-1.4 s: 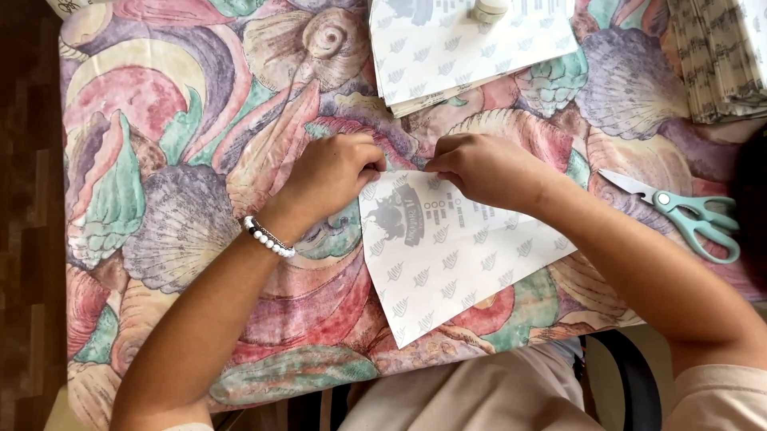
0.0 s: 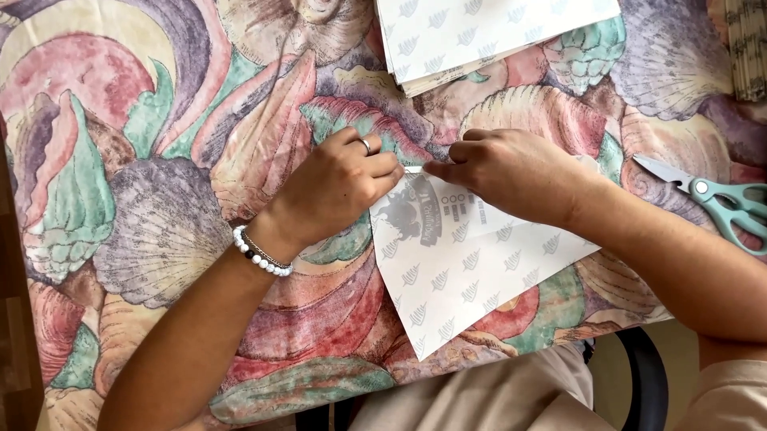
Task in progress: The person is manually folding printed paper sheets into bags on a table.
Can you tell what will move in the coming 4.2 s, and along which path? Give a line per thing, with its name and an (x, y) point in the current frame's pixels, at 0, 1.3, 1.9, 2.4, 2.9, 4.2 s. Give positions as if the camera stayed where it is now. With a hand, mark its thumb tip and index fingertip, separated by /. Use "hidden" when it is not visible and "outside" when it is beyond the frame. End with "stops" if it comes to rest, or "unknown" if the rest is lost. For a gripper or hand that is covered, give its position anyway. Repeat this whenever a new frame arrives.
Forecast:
white printed paper sheet: (467, 249) (475, 255) (488, 247) (488, 250) (484, 251) (478, 255)
left hand: (391, 166)/(385, 181) (384, 201)/(417, 174) (412, 204)/(448, 167) (409, 208)/(443, 170) (410, 215)/(441, 171) (433, 211)/(454, 178)
right hand: (462, 180)/(445, 175) (465, 169)/(438, 181) (552, 160)/(538, 159) (565, 173)/(544, 171) (562, 189)/(541, 185) (558, 185)/(530, 181)

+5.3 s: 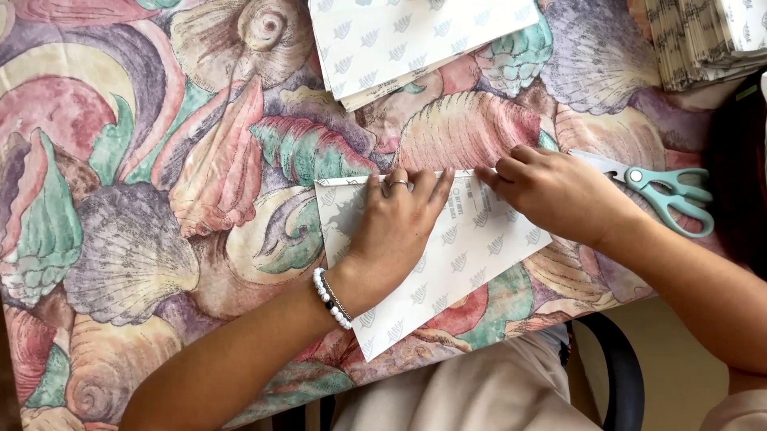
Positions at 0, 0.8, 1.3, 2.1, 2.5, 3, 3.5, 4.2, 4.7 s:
white printed paper sheet: (429, 249) (427, 248) (426, 248) (423, 249) (421, 252) (425, 252) (440, 254) (452, 248) (510, 154)
left hand: (420, 213)/(446, 174) (425, 210)/(455, 167) (421, 209)/(454, 169) (404, 208)/(428, 175) (362, 221)/(368, 186) (362, 219)/(366, 183) (421, 200)/(417, 141) (450, 202)/(447, 191) (418, 170)/(426, 142)
right hand: (502, 186)/(501, 181) (516, 180)/(499, 171) (555, 188)/(540, 180) (475, 196)/(446, 173) (482, 193)/(447, 178) (485, 192)/(479, 189) (619, 201)/(595, 176) (609, 252)/(594, 225) (525, 219)/(599, 132)

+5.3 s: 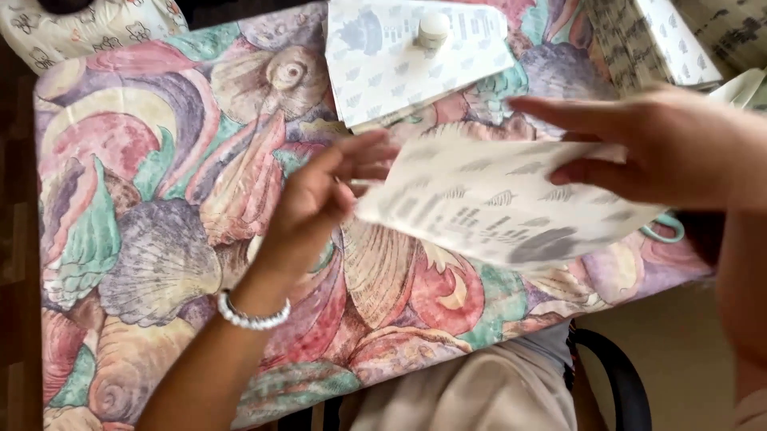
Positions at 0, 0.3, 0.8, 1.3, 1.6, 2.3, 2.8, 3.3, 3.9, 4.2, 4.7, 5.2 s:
white printed paper sheet: (509, 198) (486, 201) (463, 184) (481, 213) (485, 214) (473, 220) (475, 221) (473, 222) stops
left hand: (345, 197)/(384, 141) (391, 203)/(391, 163) (370, 200)/(377, 181) (391, 262)/(406, 242) (390, 262)/(402, 248) (389, 261)/(396, 258) (387, 260)/(400, 256) (388, 262)/(398, 257) (393, 273)/(409, 262) (394, 263)/(406, 260) (403, 266)/(405, 262) (402, 272)/(408, 264)
right hand: (558, 177)/(506, 109) (470, 159)/(425, 148) (447, 275)/(431, 257) (445, 293)/(434, 270) (458, 295)/(438, 282) (489, 255)/(473, 246) (510, 251)/(496, 243) (521, 247)/(511, 243) (465, 263)/(457, 252) (513, 248)/(499, 243) (513, 251)/(498, 242) (493, 250)/(482, 250)

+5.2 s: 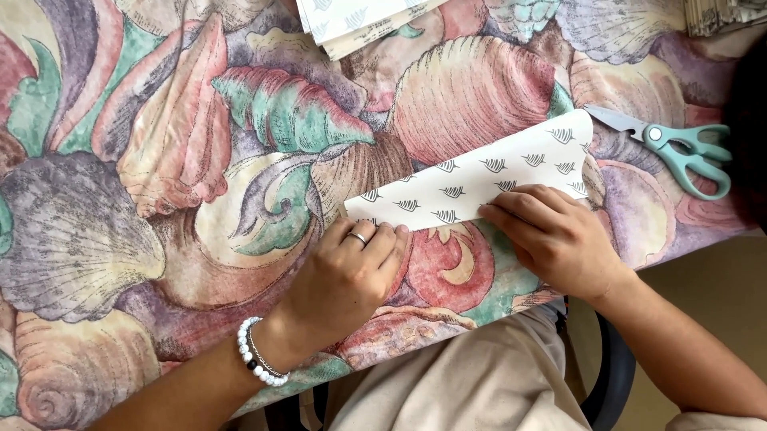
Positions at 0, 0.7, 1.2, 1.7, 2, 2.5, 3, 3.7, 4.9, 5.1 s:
left hand: (394, 246)/(401, 236) (389, 237)/(400, 222) (373, 234)/(394, 223) (379, 234)/(395, 224) (369, 233)/(395, 225) (362, 236)/(398, 225) (356, 240)/(385, 251) (368, 238)/(397, 235) (352, 248)/(418, 225) (355, 247)/(421, 224)
right hand: (507, 217)/(492, 216) (529, 217)/(523, 204) (521, 211)/(524, 206) (501, 218)/(486, 211) (516, 212)/(501, 206) (509, 212)/(506, 205) (469, 226)/(460, 213) (414, 225)/(401, 176) (513, 217)/(505, 198) (520, 213)/(508, 204)

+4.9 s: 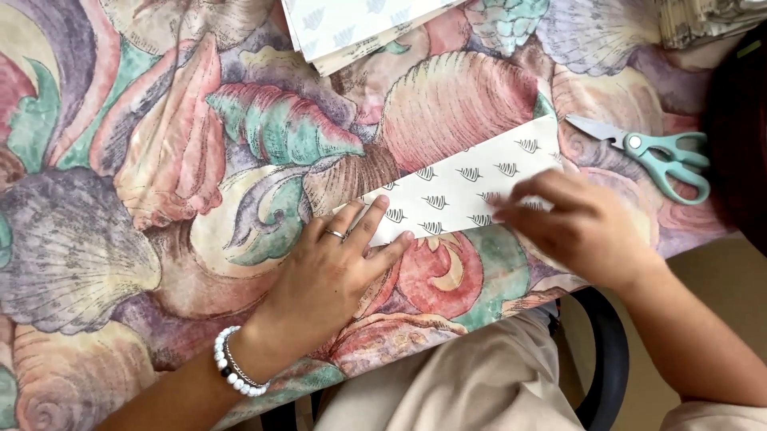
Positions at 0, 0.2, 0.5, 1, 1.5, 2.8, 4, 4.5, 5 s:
left hand: (343, 259)/(406, 235) (345, 258)/(409, 234) (372, 261)/(415, 234) (404, 255)/(443, 237) (384, 245)/(435, 229) (394, 245)/(445, 222) (425, 249)/(412, 233) (394, 244)/(419, 234) (378, 239)/(442, 212)
right hand: (498, 226)/(490, 208) (505, 222)/(493, 213) (514, 226)/(507, 212) (520, 222)/(519, 210) (551, 213)/(532, 211) (523, 201)/(519, 194) (535, 209)/(531, 206) (461, 195)/(452, 170) (524, 229)/(504, 216)

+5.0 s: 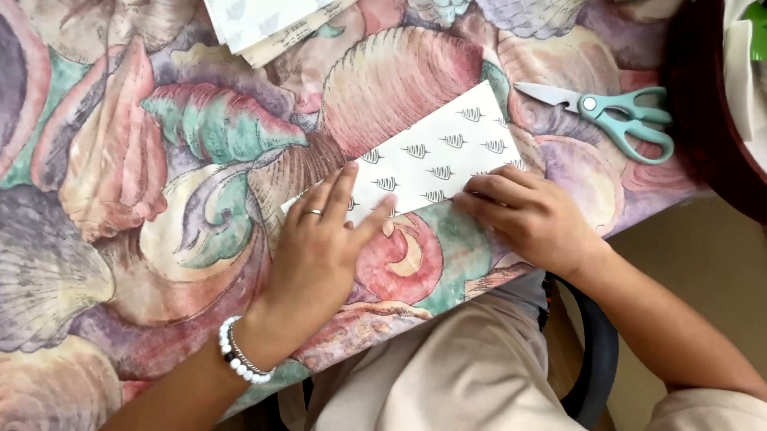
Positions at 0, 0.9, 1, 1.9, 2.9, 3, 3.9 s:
white printed paper sheet: (413, 164) (411, 177) (410, 179) (411, 167) (408, 174) stops
left hand: (332, 230)/(393, 196) (328, 232)/(314, 189) (330, 241)/(331, 189) (357, 207)/(371, 205) (368, 227)/(384, 197) (362, 225)/(383, 196) (323, 230)/(362, 202)
right hand: (478, 207)/(458, 195) (479, 130)/(490, 84) (475, 169)/(473, 136) (476, 206)/(471, 190) (423, 163)/(407, 139) (460, 134)/(455, 113) (464, 191)/(465, 186)

